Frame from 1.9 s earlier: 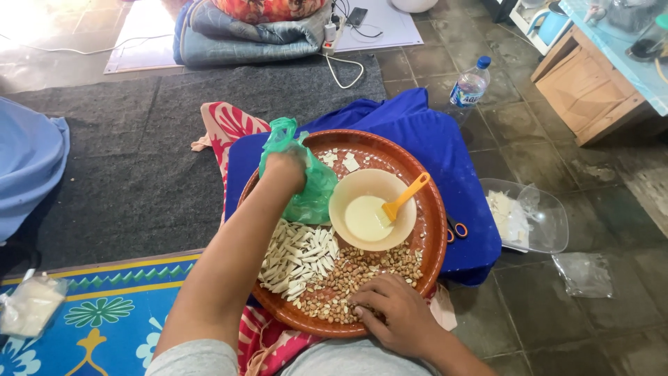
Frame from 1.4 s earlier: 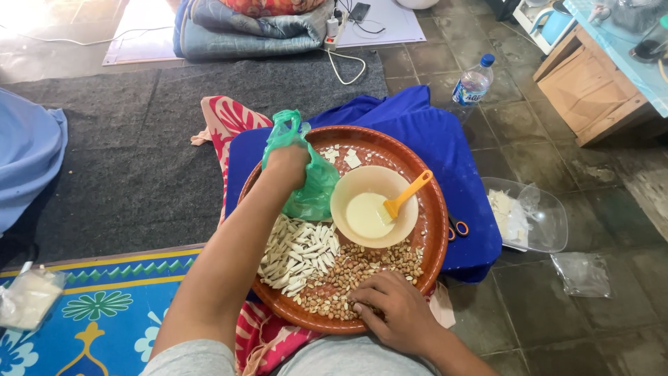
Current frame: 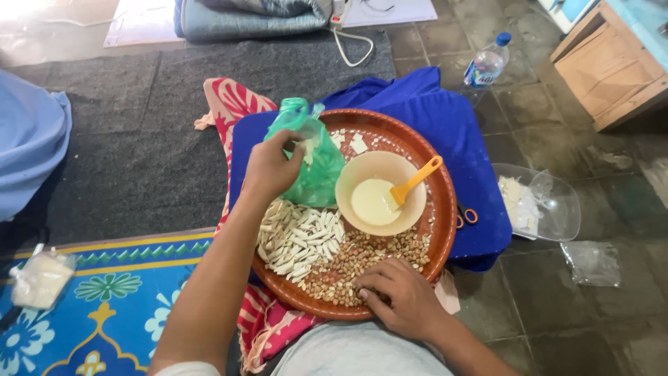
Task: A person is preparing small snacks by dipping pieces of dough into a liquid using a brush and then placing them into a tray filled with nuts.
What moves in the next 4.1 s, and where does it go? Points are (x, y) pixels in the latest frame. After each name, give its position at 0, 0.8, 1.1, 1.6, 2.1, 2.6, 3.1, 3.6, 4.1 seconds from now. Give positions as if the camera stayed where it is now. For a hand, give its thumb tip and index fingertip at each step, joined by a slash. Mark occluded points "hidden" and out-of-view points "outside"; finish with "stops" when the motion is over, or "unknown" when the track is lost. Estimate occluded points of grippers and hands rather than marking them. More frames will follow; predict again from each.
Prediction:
green plastic bag: (313, 165) (314, 167) (316, 169) (285, 169) (294, 173) (292, 174) (294, 172) (294, 172) (300, 178)
left hand: (299, 150)/(300, 140) (299, 154)/(304, 142) (303, 166)/(287, 164) (288, 206)/(261, 192) (282, 190)/(266, 179) (277, 216)/(277, 156) (275, 215)/(278, 153) (275, 212)/(274, 158) (278, 194)/(269, 181)
right hand: (365, 296)/(359, 286) (362, 298)/(355, 287) (353, 249)/(343, 239) (304, 182)/(308, 187) (310, 185)/(314, 173) (292, 197)/(293, 185) (291, 193)/(291, 180) (283, 187)/(287, 171) (292, 159)/(290, 151)

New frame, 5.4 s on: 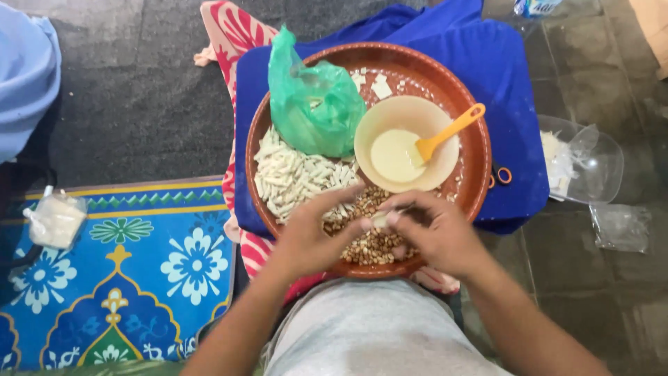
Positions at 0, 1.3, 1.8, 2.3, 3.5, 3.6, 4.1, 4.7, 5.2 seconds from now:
small square of dough: (380, 220) (364, 221) (374, 219) (373, 215) (374, 222) (372, 220) (379, 228) (363, 174) (384, 150)
left hand: (362, 226)/(362, 190) (361, 227)/(359, 213) (368, 224)/(365, 216) (368, 221)/(365, 215) (371, 221)/(365, 210) (367, 220)/(363, 209) (374, 225)/(373, 215) (357, 179)/(344, 162) (374, 150)/(360, 126)
right hand: (390, 219)/(384, 206) (389, 229)/(388, 220) (384, 223)/(385, 219) (388, 220)/(384, 216) (399, 226)/(372, 214) (403, 227)/(374, 215) (405, 226)/(378, 215) (444, 131)/(464, 116) (466, 143)/(461, 137)

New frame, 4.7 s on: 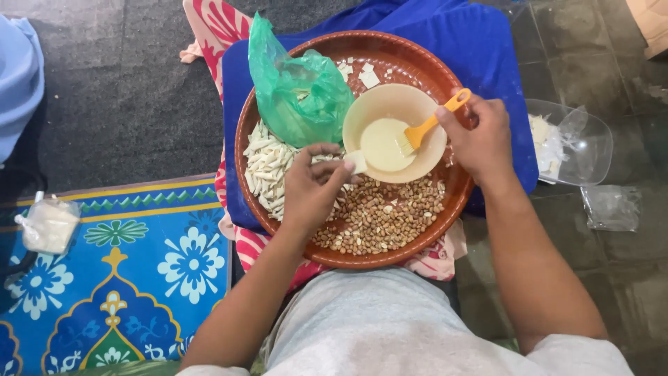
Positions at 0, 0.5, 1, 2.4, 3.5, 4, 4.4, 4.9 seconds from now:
orange pastry brush: (432, 123) (444, 129) (456, 141) (449, 153) (441, 154) (447, 158) (438, 144) (444, 148)
small square of dough: (356, 162) (376, 137) (388, 153) (389, 143) (384, 141) (382, 136) (380, 156) (391, 178)
left hand: (350, 167)/(336, 151) (366, 138)/(352, 113) (377, 150)/(361, 123) (377, 139)/(361, 120) (375, 139)/(357, 117) (373, 137)/(355, 115) (372, 159)/(363, 142) (382, 185)/(369, 169)
right hand: (437, 116)/(458, 100) (458, 126)/(453, 121) (481, 150)/(473, 142) (484, 161)/(475, 156) (472, 168)/(463, 159) (478, 176)/(470, 166) (447, 147)/(459, 131) (403, 199)/(410, 177)

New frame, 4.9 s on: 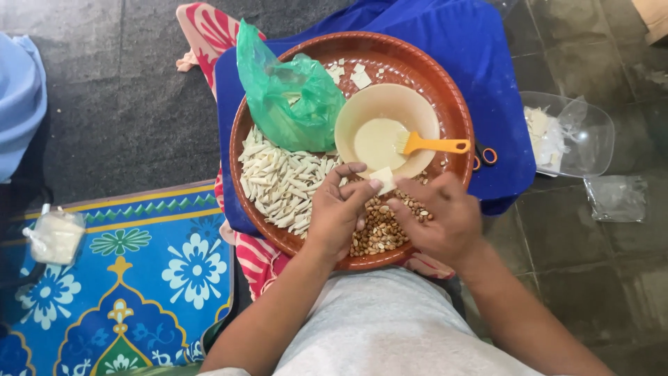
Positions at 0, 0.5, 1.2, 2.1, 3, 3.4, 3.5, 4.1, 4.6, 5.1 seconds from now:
small square of dough: (382, 180) (386, 186) (396, 197) (385, 202) (381, 198) (378, 195) (379, 195) (380, 199) (380, 199) (387, 201)
left hand: (373, 187)/(361, 171) (375, 197)/(361, 180) (386, 211)/(371, 181) (382, 214)/(364, 177) (377, 207)/(347, 163) (375, 207)/(340, 163) (377, 207)/(341, 163) (385, 208)/(350, 172) (382, 204)/(364, 183) (390, 204)/(381, 194)
right hand: (394, 201)/(399, 179) (386, 203)/(387, 192) (396, 204)/(403, 185) (391, 211)/(390, 199) (388, 206)/(386, 199) (385, 203)/(382, 196) (386, 202)/(383, 195) (391, 207)/(384, 198) (396, 210)/(382, 195) (401, 204)/(391, 189)

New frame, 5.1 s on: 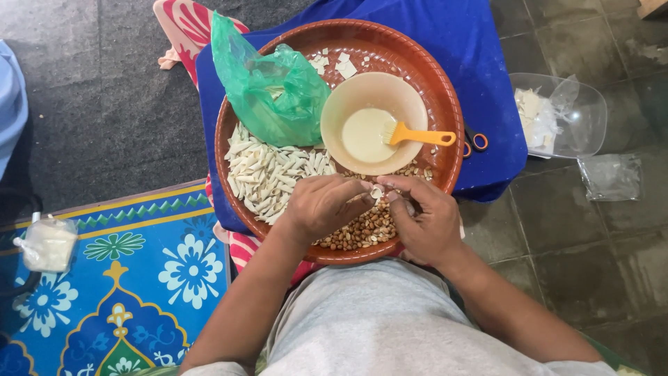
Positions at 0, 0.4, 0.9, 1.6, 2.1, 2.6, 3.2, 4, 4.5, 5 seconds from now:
green plastic bag: (270, 92) (270, 92) (270, 92) (270, 92) (270, 92) (270, 92) (270, 92) (270, 92) (270, 92) (289, 96)
small square of dough: (376, 192) (376, 194) (375, 223) hidden hidden (241, 167) hidden hidden hidden hidden
left hand: (378, 195)/(367, 185) (376, 195)/(372, 197) (371, 240)/(363, 251) (332, 119)/(283, 117) (231, 151)/(210, 152) (236, 176)/(214, 168) (272, 183)/(262, 155) (260, 162)/(264, 149) (237, 114)/(238, 89) (273, 98)/(275, 99)
right hand: (391, 194)/(380, 179) (393, 195)/(384, 183) (396, 196)/(387, 186) (419, 181)/(414, 174) (394, 197)/(385, 193) (374, 205)/(366, 202) (354, 216)/(349, 205) (355, 216)/(351, 205) stops

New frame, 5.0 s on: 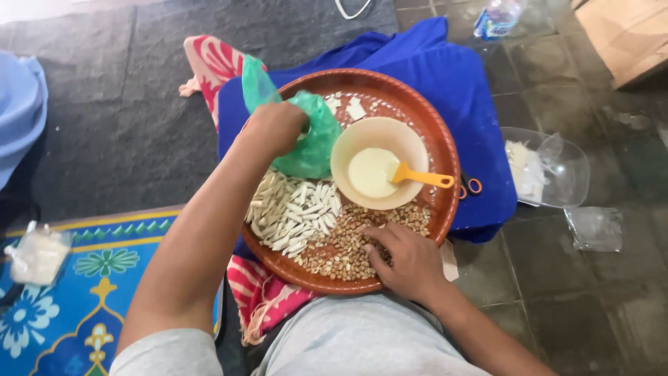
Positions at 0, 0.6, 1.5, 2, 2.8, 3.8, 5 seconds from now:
left hand: (292, 132)/(293, 133) (302, 148)/(297, 142) (302, 144)/(297, 140) (294, 132)/(296, 129) (288, 127)/(292, 119) (307, 148)/(310, 146) (313, 155)/(312, 155)

